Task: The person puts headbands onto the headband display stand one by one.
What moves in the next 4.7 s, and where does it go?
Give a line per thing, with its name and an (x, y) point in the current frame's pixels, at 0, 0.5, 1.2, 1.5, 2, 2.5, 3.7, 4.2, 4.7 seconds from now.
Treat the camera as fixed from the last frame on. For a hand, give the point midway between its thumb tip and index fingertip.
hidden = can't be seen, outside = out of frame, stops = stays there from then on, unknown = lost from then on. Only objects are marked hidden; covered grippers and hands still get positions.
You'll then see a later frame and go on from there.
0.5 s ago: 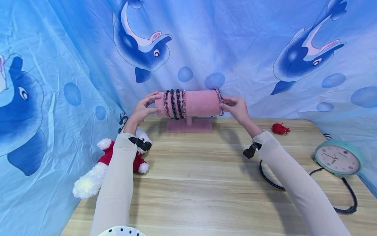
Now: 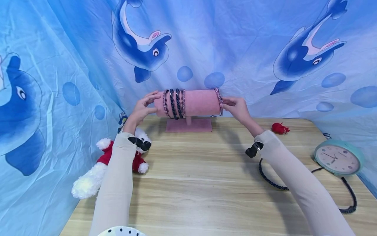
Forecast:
pink beaded headband: (220, 102) (220, 101) (220, 102) (218, 102) (216, 102) (209, 103) (198, 103) (195, 103) (191, 104)
right hand: (218, 101) (219, 98) (216, 97) (215, 98) (213, 98) (206, 99) (194, 99) (191, 98) (187, 98)

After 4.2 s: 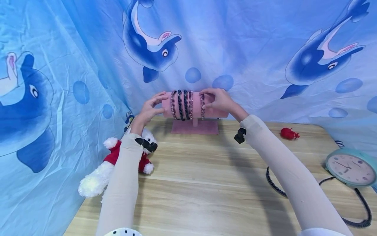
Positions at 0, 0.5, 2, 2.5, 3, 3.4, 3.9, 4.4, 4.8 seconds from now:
black beaded headband: (279, 182) (279, 182) (279, 182) (279, 182) (279, 182) (279, 182) (279, 182) (298, 179) (294, 180)
right hand: (200, 100) (195, 100) (192, 97) (204, 107) (237, 137) (255, 157) (264, 171) (268, 176) (266, 176)

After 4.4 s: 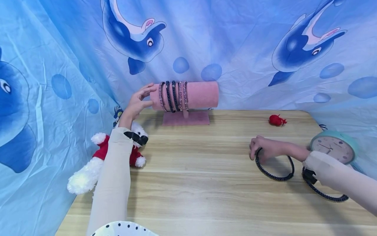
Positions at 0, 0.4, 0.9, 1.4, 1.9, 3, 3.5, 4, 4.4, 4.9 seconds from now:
black beaded headband: (275, 163) (272, 163) (266, 158) (262, 153) (258, 149) (245, 119) (239, 102) (228, 93) (223, 91) (215, 94)
right hand: (256, 163) (254, 163) (251, 153) (250, 142) (255, 134) (255, 110) (247, 96) (234, 89) (223, 91) (214, 98)

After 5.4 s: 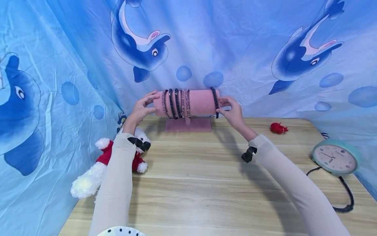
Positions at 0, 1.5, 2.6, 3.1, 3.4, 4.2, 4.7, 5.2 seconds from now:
black beaded headband: (216, 102) (214, 102) (201, 102) (194, 103) stops
right hand: (215, 103) (209, 96) (195, 98) (188, 98) (186, 98) (187, 98) (201, 109) (226, 132)

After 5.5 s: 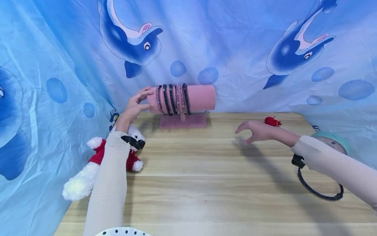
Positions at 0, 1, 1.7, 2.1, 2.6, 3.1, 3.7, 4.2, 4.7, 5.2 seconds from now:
black beaded headband: (320, 180) (320, 180) (312, 178) (301, 172) (290, 168) (274, 160) (252, 140) (243, 120) (239, 108) (229, 98)
right hand: (238, 140) (292, 164) (296, 166) (287, 158) (275, 159) (272, 146) (262, 128) (256, 114) (249, 105) (236, 96)

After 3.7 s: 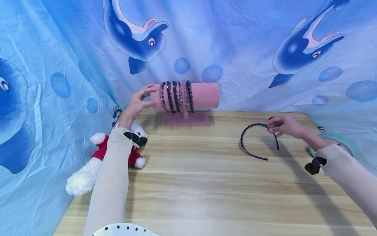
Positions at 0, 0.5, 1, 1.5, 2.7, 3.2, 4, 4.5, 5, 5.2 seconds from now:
black beaded headband: (259, 140) (249, 119) (242, 106) (232, 96) (220, 96) (219, 96) (220, 97) (217, 98) stops
right hand: (266, 128) (260, 113) (254, 104) (241, 95) (218, 99) (218, 99) (218, 87) (213, 89) (210, 89) (209, 90)

